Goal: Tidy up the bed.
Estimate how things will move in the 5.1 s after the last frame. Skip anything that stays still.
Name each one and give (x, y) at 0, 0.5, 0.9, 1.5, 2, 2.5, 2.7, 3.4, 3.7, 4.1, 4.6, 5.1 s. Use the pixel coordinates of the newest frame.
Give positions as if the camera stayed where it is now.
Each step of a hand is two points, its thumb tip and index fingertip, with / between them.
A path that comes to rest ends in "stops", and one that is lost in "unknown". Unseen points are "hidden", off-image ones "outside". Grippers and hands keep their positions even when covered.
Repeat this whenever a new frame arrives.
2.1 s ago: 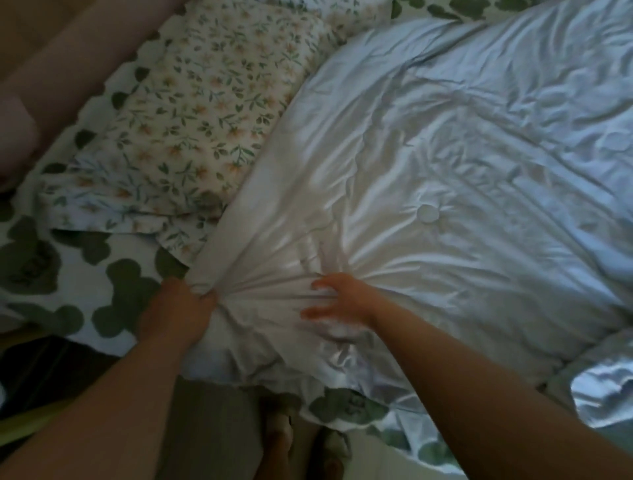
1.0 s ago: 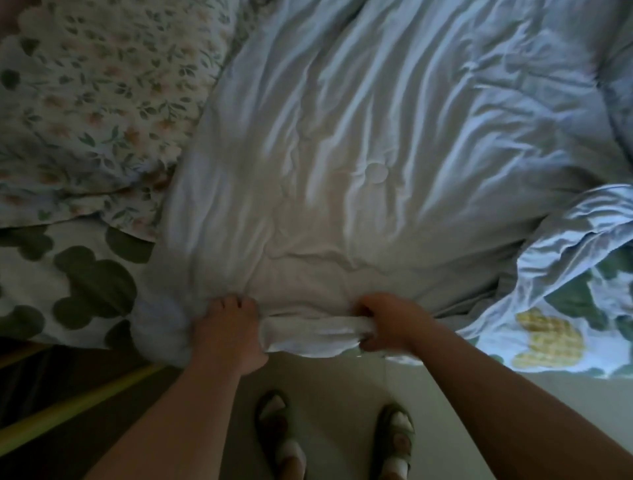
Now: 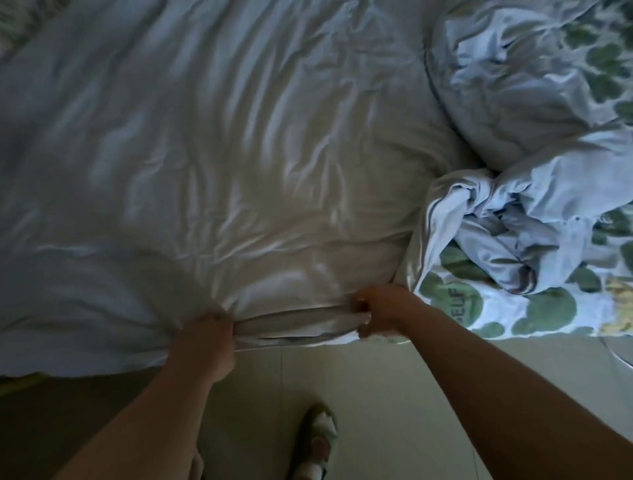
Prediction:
light grey quilt: (277, 148) (315, 141) (331, 130) (442, 87) (527, 87) (523, 79) (517, 71) (558, 87) outside outside outside outside
left hand: (235, 339)/(229, 320) (379, 288)/(367, 263) (369, 302)/(368, 295) (500, 244)/(469, 215) (473, 254)/(461, 231) (528, 228)/(520, 184) (504, 215)/(498, 191) (533, 233)/(508, 226) outside/(602, 264) outside/(616, 277) outside outside
right hand: (361, 333)/(355, 309) (449, 209)/(445, 202) (445, 280)/(441, 282) (548, 187)/(592, 145) outside (569, 226)/(568, 170) (609, 188)/(592, 189) outside outside outside outside outside

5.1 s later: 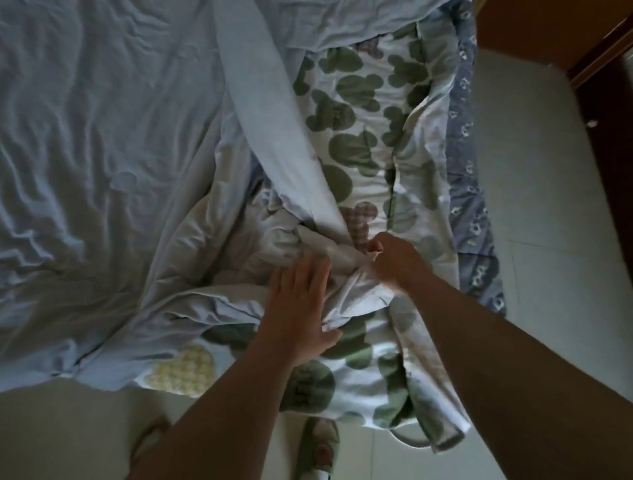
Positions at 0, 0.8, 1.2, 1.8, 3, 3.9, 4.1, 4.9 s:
light grey quilt: (139, 158) (277, 217) (277, 217) (214, 144) (310, 267) (289, 290) (285, 294) (264, 312)
white bed sheet with green bear pattern: (376, 188) (398, 238) (405, 261) (470, 167) stops
left hand: (340, 331)/(326, 260) (465, 373)/(454, 370) (525, 384)/(504, 395) (330, 293)/(277, 241) (379, 374)/(367, 354) (323, 453)/(306, 416) (273, 455)/(273, 396) (277, 452)/(267, 424)

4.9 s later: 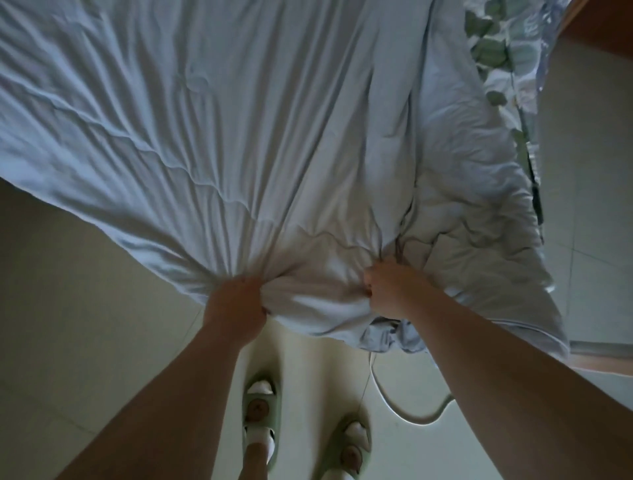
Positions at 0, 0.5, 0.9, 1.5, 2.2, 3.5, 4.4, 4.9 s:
light grey quilt: (267, 129) (284, 147) (288, 146) (272, 137) (294, 144) (243, 43) stops
left hand: (259, 304)/(257, 284) (412, 328)/(401, 264) (460, 331)/(453, 239) (397, 269)/(396, 262) (439, 299)/(454, 288) unknown
right hand: (374, 289)/(370, 287) (490, 226)/(531, 199) (456, 214)/(477, 208) (417, 238)/(417, 251) (489, 298)/(487, 289) unknown

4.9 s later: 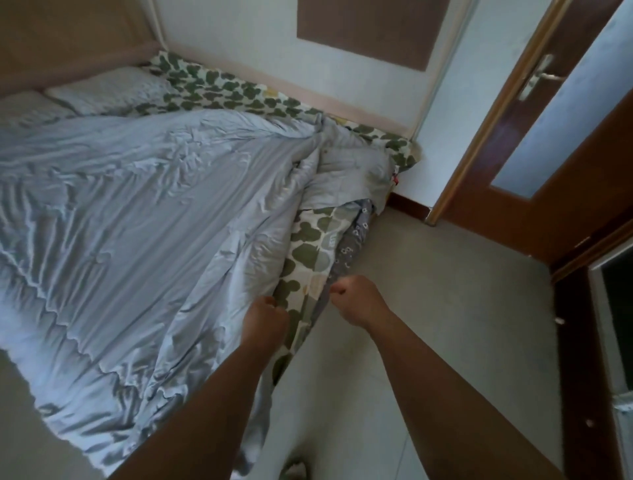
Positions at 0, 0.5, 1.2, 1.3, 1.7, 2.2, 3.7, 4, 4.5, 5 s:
light grey quilt: (148, 238) (148, 238) (148, 238) (148, 238) (148, 238) (148, 238) (226, 279) (225, 289) (213, 301) (218, 293)
white bed sheet with green bear pattern: (312, 247) (312, 247) (299, 273) (296, 278) (296, 288) (300, 275) (340, 262) stops
left hand: (282, 315)/(277, 302) (285, 281)/(282, 278) (307, 316)/(300, 312) (306, 318)/(297, 311) (312, 322)/(312, 320) (288, 319)/(274, 309) (242, 444)/(215, 467) (218, 447)/outside outside (252, 423)/(260, 430)
right hand: (335, 296)/(336, 305) (335, 244)/(328, 253) (322, 267)/(313, 267) (323, 273)/(308, 270) (334, 281)/(331, 282) (317, 285)/(316, 285) (298, 346)/(291, 345) (269, 360)/(258, 360) (250, 380)/(242, 382) (282, 329)/(274, 331)

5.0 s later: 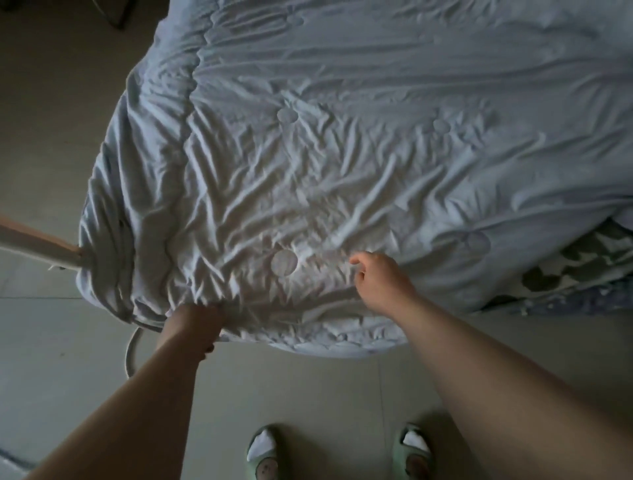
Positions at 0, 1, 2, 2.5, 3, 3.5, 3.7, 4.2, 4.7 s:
light grey quilt: (346, 148) (557, 164) outside outside outside (593, 91) (610, 85) outside outside
white bed sheet with green bear pattern: (569, 267) (572, 276) (588, 257) stops
left hand: (217, 312)/(216, 329) (557, 328)/(550, 301) (625, 226)/(626, 193) (606, 159)/(585, 156) (631, 190)/(597, 179) (593, 189)/(583, 163) (597, 193)/(594, 157) outside outside
right hand: (360, 271)/(350, 260) outside/(609, 272) outside outside outside outside/(629, 178) outside outside outside

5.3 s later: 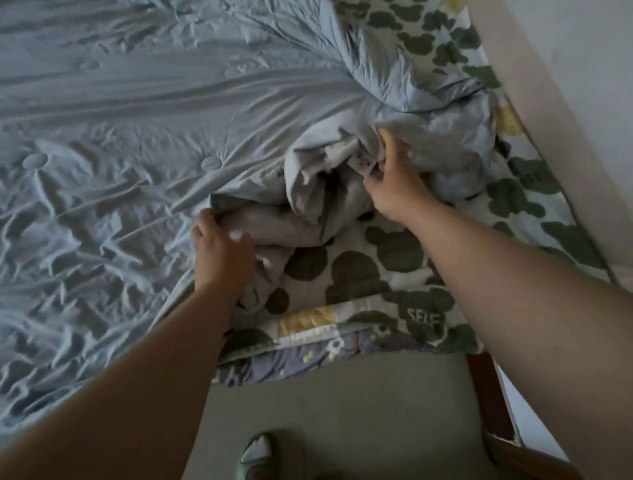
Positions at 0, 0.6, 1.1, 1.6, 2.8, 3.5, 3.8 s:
light grey quilt: (178, 139) (206, 201) (206, 201) (158, 196) (260, 212) (300, 216) (308, 209)
white bed sheet with green bear pattern: (396, 267) (422, 286) (429, 289) (572, 286) stops
left hand: (241, 235)/(219, 221) (303, 354)/(308, 325) (267, 312)/(235, 264) (269, 340)/(253, 323) (399, 375)/(397, 359) (395, 320)/(372, 311) (422, 325)/(384, 300)
right hand: (364, 169)/(380, 130) (393, 354)/(389, 342) (384, 332)/(372, 323) (326, 243)/(290, 206) (397, 283)/(407, 255) (456, 367)/(453, 348) (470, 289)/(468, 272)

